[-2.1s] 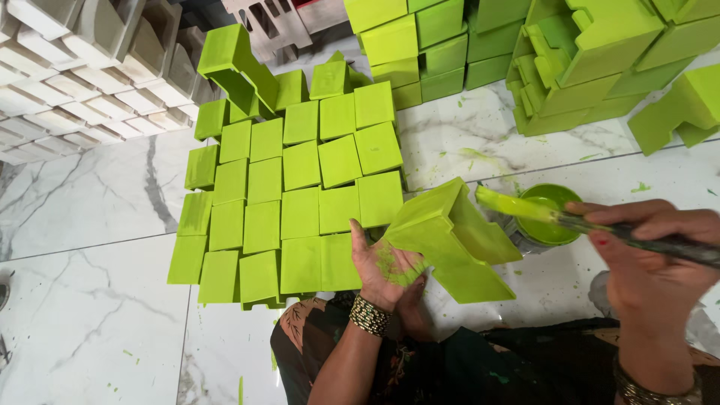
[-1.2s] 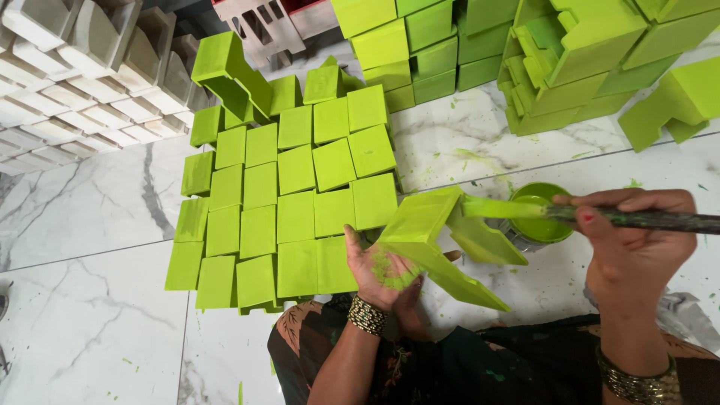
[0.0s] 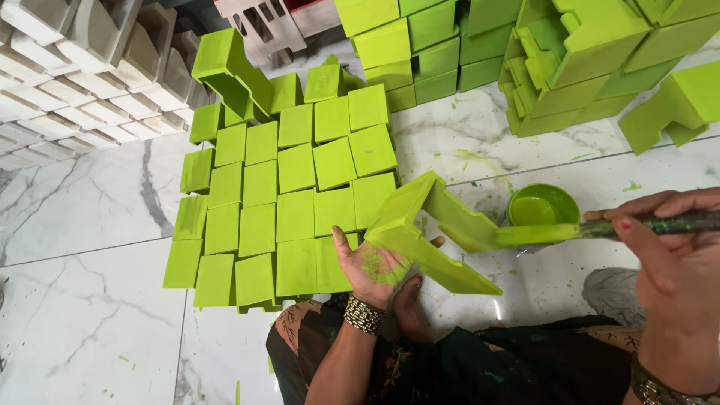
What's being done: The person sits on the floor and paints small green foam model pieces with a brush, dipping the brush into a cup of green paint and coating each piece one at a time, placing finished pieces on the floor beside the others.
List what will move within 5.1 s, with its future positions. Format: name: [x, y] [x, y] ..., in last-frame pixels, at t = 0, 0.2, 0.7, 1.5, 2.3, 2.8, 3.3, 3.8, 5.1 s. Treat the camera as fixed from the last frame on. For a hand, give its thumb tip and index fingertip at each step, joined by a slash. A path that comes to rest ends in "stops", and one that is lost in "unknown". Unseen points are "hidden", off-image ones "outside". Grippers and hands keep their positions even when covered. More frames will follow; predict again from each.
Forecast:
green U-shaped model piece: [428, 231] [427, 232] [421, 230] [415, 225] [439, 245] [443, 247] [469, 240] [467, 250] [468, 253]
long-handled paintbrush: [619, 228] [579, 242] [591, 245] [596, 229] [589, 230] [634, 193] [639, 193] [580, 191] [656, 193]
left hand: [330, 230]/[400, 205] [332, 232]/[398, 209] [326, 231]/[387, 205] [321, 231]/[378, 204] [354, 233]/[414, 214] [359, 233]/[421, 222] [382, 242]/[444, 233] [383, 231]/[442, 228] [375, 235]/[437, 236]
right hand: [619, 213]/[649, 216] [575, 238]/[607, 232] [590, 238]/[624, 236] [594, 223]/[615, 221] [596, 229]/[611, 222] [634, 188]/[661, 190] [623, 191]/[651, 190] [547, 191]/[557, 184] [674, 185]/[700, 174]

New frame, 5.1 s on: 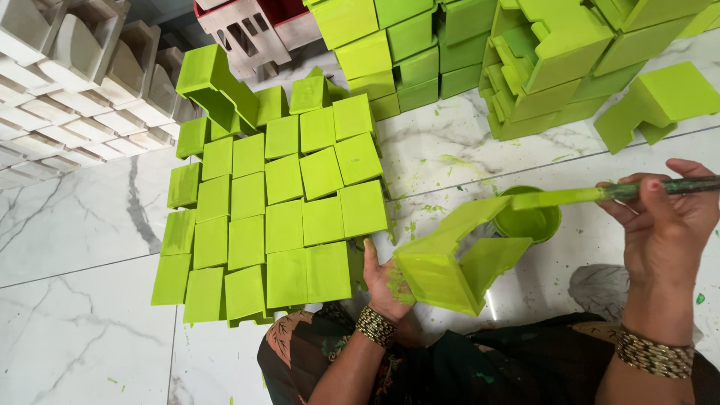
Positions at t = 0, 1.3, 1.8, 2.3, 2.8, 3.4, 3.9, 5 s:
long-handled paintbrush: [630, 190] [608, 215] [620, 200] [605, 204] [579, 243] [560, 273] [564, 246] [568, 281]
right hand: [646, 181]/[669, 171] [601, 211]/[635, 212] [620, 197]/[654, 199] [617, 195]/[645, 194] [563, 249]/[597, 238] [546, 279]/[578, 263] [557, 250]/[593, 237] [572, 282]/[615, 266]

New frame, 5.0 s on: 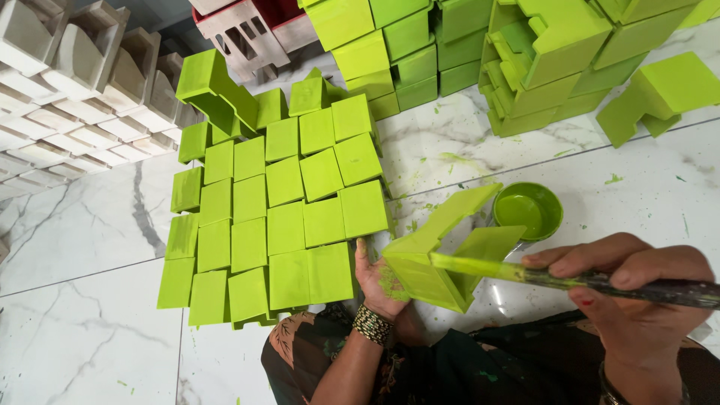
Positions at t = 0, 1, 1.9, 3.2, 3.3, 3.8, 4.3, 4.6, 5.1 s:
green U-shaped model piece: [447, 250] [457, 250] [458, 244] [446, 226] [447, 223] [443, 217] [451, 229] stops
long-handled paintbrush: [568, 279] [621, 186] [598, 181] [618, 182] [624, 183] [632, 184] [549, 214] [538, 219] [541, 219]
left hand: [356, 241]/[416, 233] [362, 241]/[420, 235] [388, 237]/[438, 234] [385, 234]/[436, 230] [385, 235]/[439, 231] [382, 237]/[438, 228] [390, 240]/[449, 233] [395, 243]/[454, 234] [399, 247]/[452, 234]
right hand: [572, 279]/[615, 263] [640, 187]/[628, 183] [586, 182]/[609, 174] [600, 188]/[623, 168] [611, 185]/[642, 165] [661, 176]/[648, 177] [543, 215]/[559, 185] [519, 230]/[533, 196] [529, 224]/[546, 190]

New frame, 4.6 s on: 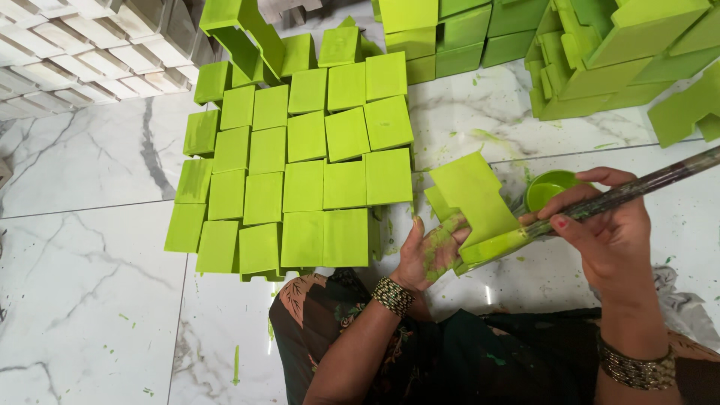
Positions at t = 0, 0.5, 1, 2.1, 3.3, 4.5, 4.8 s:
green U-shaped model piece: [475, 209] [475, 207] [477, 206] [466, 203] [473, 205] [510, 238] [514, 239]
long-handled paintbrush: [579, 211] [581, 212] [642, 200] [621, 211] [593, 207] [599, 205] [614, 212]
left hand: [415, 217]/[476, 215] [419, 220]/[473, 215] [415, 220]/[470, 212] [398, 211]/[458, 209] [410, 218]/[465, 214] [439, 240]/[496, 247] [442, 240]/[491, 247]
right hand: [556, 220]/[579, 187] [567, 215]/[593, 181] [643, 189]/[681, 170] [609, 208]/[650, 180] [576, 207]/[605, 193] [599, 206]/[631, 200] [625, 208]/[658, 197]

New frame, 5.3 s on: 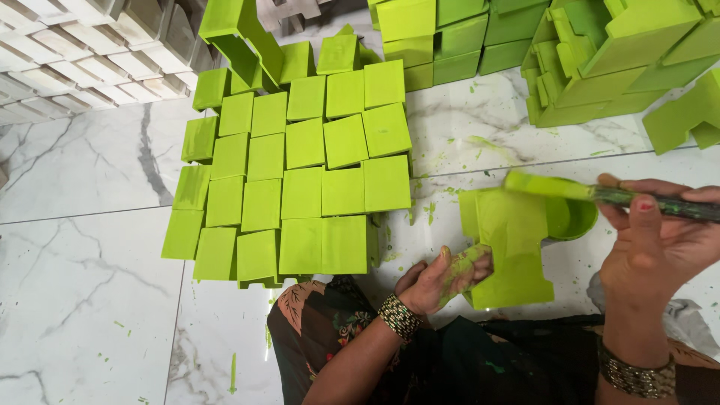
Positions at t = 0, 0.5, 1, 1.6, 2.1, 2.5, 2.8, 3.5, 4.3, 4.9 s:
green U-shaped model piece: [510, 247] [503, 243] [501, 242] [498, 241] [497, 236] [495, 236] [492, 232] [488, 229] [483, 226] [479, 224]
long-handled paintbrush: [628, 198] [651, 201] [601, 204] [581, 210] [654, 202] [598, 209] [647, 205] [655, 207] [618, 220] [614, 227]
left hand: [444, 249]/[489, 258] [440, 244]/[485, 251] [436, 246]/[482, 250] [436, 241]/[485, 249] [428, 240]/[478, 242] [426, 235]/[479, 242] [423, 236]/[474, 238] [418, 230]/[477, 230] [413, 228]/[467, 228] [408, 226]/[464, 226]
right hand: [634, 197]/[667, 196] [638, 192]/[663, 193] [593, 200]/[626, 196] [571, 207]/[603, 201] [659, 198]/[689, 194] [586, 203]/[614, 200] [652, 203]/[677, 203] [658, 203]/[678, 205] [615, 215]/[646, 212] [607, 221]/[639, 218]

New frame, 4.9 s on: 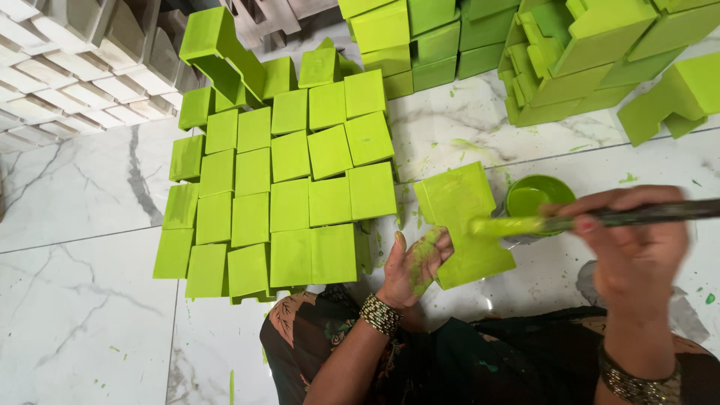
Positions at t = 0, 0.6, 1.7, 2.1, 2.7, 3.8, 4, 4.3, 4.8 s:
green U-shaped model piece: [466, 225] [468, 230] [472, 251] [474, 259] [479, 239] [490, 250] [487, 246] [497, 257] [502, 264]
long-handled paintbrush: [591, 220] [597, 246] [636, 194] [642, 220] [612, 241] [620, 217] [599, 266] [589, 227] [595, 211]
left hand: [396, 231]/[452, 228] [397, 234]/[453, 233] [380, 226]/[443, 243] [384, 225]/[446, 246] [399, 234]/[463, 244] [405, 238]/[474, 249] [403, 234]/[472, 245] [409, 240]/[479, 253] [419, 250]/[480, 262]
right hand: [583, 214]/[613, 210] [586, 246]/[611, 230] [649, 200]/[674, 206] [669, 215]/[690, 206] [621, 238]/[640, 217] [596, 218]/[622, 205] [590, 269]/[607, 245] [572, 231]/[595, 215] [585, 207]/[621, 202]

